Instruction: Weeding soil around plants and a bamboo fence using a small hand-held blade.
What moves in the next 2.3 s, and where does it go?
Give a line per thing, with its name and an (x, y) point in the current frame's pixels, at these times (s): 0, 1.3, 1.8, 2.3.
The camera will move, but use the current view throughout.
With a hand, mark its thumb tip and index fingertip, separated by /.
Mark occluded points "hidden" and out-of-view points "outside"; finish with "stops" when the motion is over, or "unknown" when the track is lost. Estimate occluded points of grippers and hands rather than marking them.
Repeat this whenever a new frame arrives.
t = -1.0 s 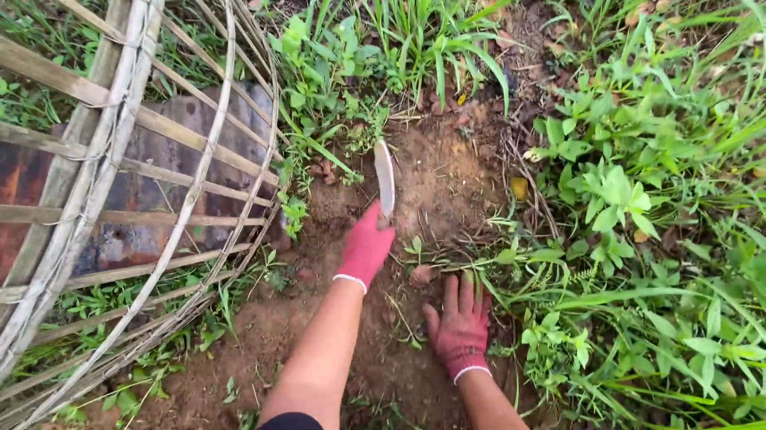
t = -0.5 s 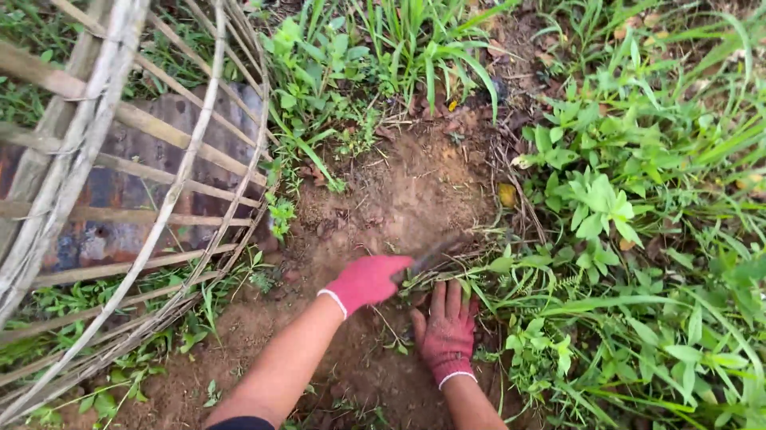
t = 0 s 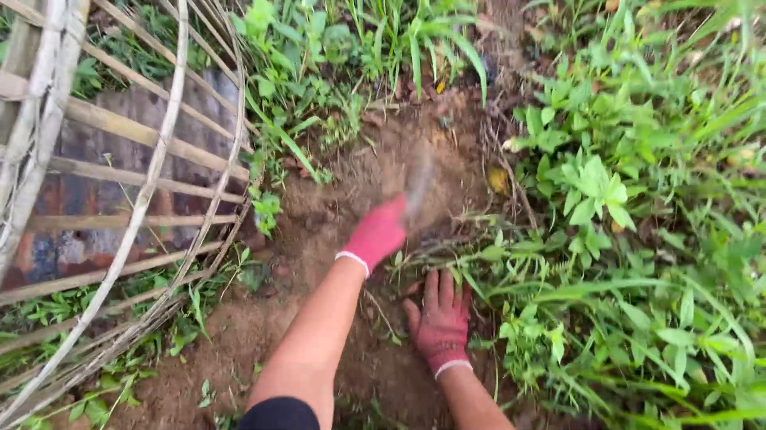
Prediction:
small curved metal blade: (418, 185) (370, 262) (332, 235) (328, 218)
bunch of cut green weeds: (461, 247) (461, 247) (440, 232) (352, 388)
left hand: (401, 216)/(402, 185) (345, 293)/(357, 263) (330, 288)/(319, 253) (326, 277)/(318, 242)
right hand: (407, 303)/(436, 271) (416, 291)/(448, 259) (417, 253)/(446, 222) (369, 298)/(398, 259)

